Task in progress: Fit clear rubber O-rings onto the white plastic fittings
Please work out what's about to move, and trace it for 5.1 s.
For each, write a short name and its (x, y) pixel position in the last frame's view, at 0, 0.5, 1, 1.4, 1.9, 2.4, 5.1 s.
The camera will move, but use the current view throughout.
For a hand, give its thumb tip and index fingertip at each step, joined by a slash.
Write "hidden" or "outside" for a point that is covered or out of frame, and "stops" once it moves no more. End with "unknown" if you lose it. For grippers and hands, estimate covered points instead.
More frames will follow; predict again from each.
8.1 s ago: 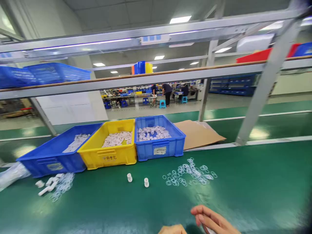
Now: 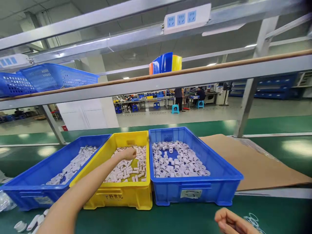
short white plastic fitting: hidden hidden (131, 150) outside outside outside outside
left hand: (141, 155)/(138, 155) (140, 159)/(140, 156) (133, 152)/(133, 153) outside outside outside (139, 183)/(137, 183)

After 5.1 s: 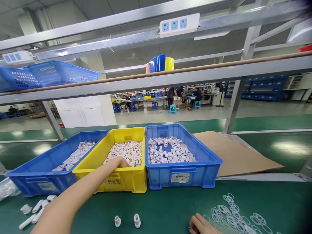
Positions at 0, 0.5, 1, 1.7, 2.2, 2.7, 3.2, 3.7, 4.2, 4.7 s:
short white plastic fitting: hidden hidden hidden outside outside outside outside outside (111, 198) (108, 216)
left hand: (135, 171)/(133, 172) (136, 170)/(133, 171) (132, 165)/(129, 164) outside outside/(182, 223) outside outside outside (110, 203)/(115, 204) (103, 200)/(105, 195)

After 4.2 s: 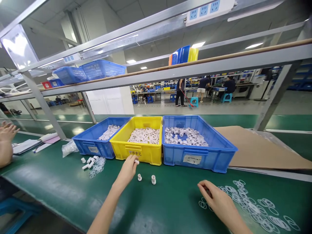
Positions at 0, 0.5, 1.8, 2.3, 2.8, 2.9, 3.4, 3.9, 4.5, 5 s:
short white plastic fitting: (136, 161) (133, 173) stops
short white plastic fitting: hidden hidden hidden hidden hidden hidden (180, 171) (192, 199) (192, 198) (190, 196)
left hand: (137, 163)/(139, 164) (131, 161)/(132, 159) (155, 152)/(153, 152) unknown
right hand: (199, 187)/(199, 190) (210, 190)/(209, 191) unknown

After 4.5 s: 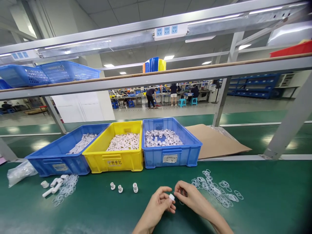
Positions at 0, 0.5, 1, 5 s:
left hand: (174, 199)/(173, 191) (173, 196)/(172, 195) (168, 191)/(167, 193) (90, 148)/(87, 152)
right hand: (177, 192)/(177, 196) (171, 192)/(174, 199) (172, 190)/(175, 197) (194, 172)/(196, 183)

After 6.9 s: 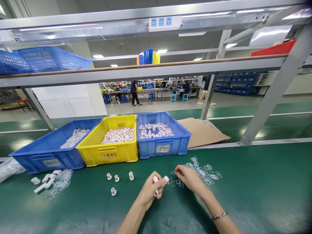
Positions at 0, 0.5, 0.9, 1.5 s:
left hand: (166, 178)/(161, 182) (166, 179)/(167, 179) stops
right hand: (177, 173)/(176, 175) (176, 179)/(174, 182) (174, 175)/(175, 179) (168, 176)/(171, 182)

